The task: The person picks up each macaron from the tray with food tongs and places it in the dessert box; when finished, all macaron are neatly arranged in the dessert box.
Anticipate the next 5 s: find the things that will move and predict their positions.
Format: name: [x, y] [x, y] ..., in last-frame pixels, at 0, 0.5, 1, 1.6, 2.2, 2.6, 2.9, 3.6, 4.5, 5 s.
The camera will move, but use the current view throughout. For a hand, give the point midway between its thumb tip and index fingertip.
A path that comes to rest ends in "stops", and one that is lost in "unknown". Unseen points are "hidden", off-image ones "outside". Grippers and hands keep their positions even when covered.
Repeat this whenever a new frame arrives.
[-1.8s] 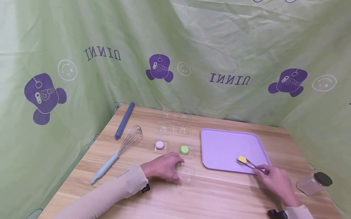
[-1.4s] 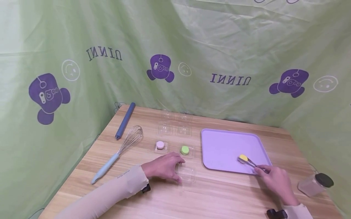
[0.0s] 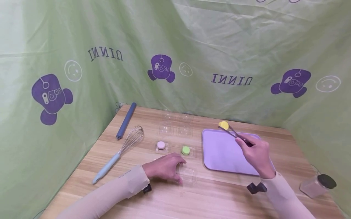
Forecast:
metal food tongs: [234, 133] [216, 147] [203, 168] [199, 172] [198, 172] [198, 172] [199, 171] [216, 152] [274, 134] [276, 145]
yellow macaron: [224, 125] [203, 140] [191, 165] [188, 171] stops
right hand: [238, 139] [219, 150] [207, 170] [203, 174] [202, 175] [201, 175] [202, 175] [218, 156] [275, 135] [282, 146]

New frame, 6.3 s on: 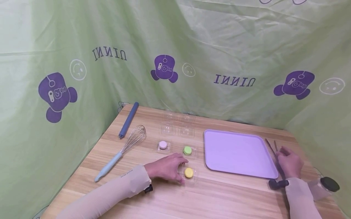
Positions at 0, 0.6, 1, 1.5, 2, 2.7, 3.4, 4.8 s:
left hand: [186, 174] [184, 159] [166, 110] [161, 89] [163, 93] [171, 107] [169, 107] [166, 102]
right hand: [283, 150] [288, 132] [262, 104] [216, 85] [184, 93] [174, 108] [173, 110] [176, 107]

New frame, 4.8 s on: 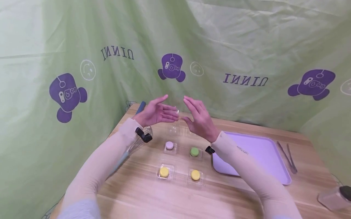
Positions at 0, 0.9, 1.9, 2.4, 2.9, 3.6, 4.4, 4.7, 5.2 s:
clear plastic box lid: [179, 111] [177, 117] [174, 127] [172, 138] [170, 143] [170, 144] stops
left hand: [173, 102] [175, 113] [171, 127] [169, 140] [168, 144] [167, 145] [167, 147] [167, 146] [173, 118]
right hand: [183, 108] [182, 120] [175, 127] [174, 140] [173, 144] [172, 148] [173, 146] [174, 145] [184, 122]

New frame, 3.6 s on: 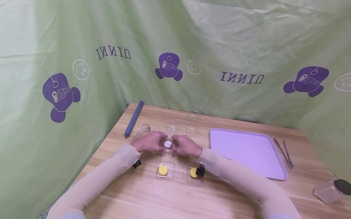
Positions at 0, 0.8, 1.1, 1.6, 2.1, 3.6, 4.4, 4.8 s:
clear plastic box lid: [192, 117] [192, 117] [192, 117] [192, 117] [192, 117] [196, 118] [199, 111] [199, 105]
left hand: [166, 145] [165, 146] [165, 145] [171, 117] [184, 105] [192, 117] [194, 110] [189, 100]
right hand: [170, 147] [171, 146] [172, 144] [182, 121] [205, 104] [201, 116] [202, 110] [204, 104]

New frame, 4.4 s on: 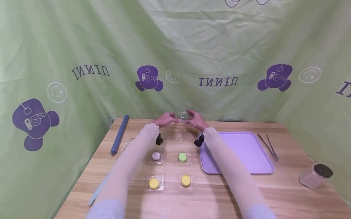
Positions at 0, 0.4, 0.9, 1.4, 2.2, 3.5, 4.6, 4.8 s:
clear plastic box lid: [183, 117] [182, 111] [176, 116] [176, 119] [179, 120] [185, 146] [186, 154] [185, 154]
left hand: [178, 117] [171, 107] [173, 113] [173, 116] [173, 117] [184, 145] [184, 155] [184, 155]
right hand: [186, 116] [186, 109] [181, 118] [181, 120] [186, 117] [188, 147] [188, 157] [188, 158]

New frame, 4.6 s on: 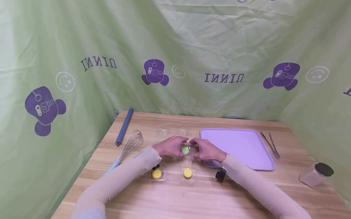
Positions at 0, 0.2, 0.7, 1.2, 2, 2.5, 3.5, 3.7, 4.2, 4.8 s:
left hand: [187, 149] [187, 149] [187, 151] [187, 151] [186, 151] [186, 149] [161, 120] [161, 123] [162, 127] [162, 129]
right hand: [191, 152] [191, 152] [191, 152] [190, 152] [191, 152] [191, 151] [171, 117] [169, 122] [167, 126] [166, 129]

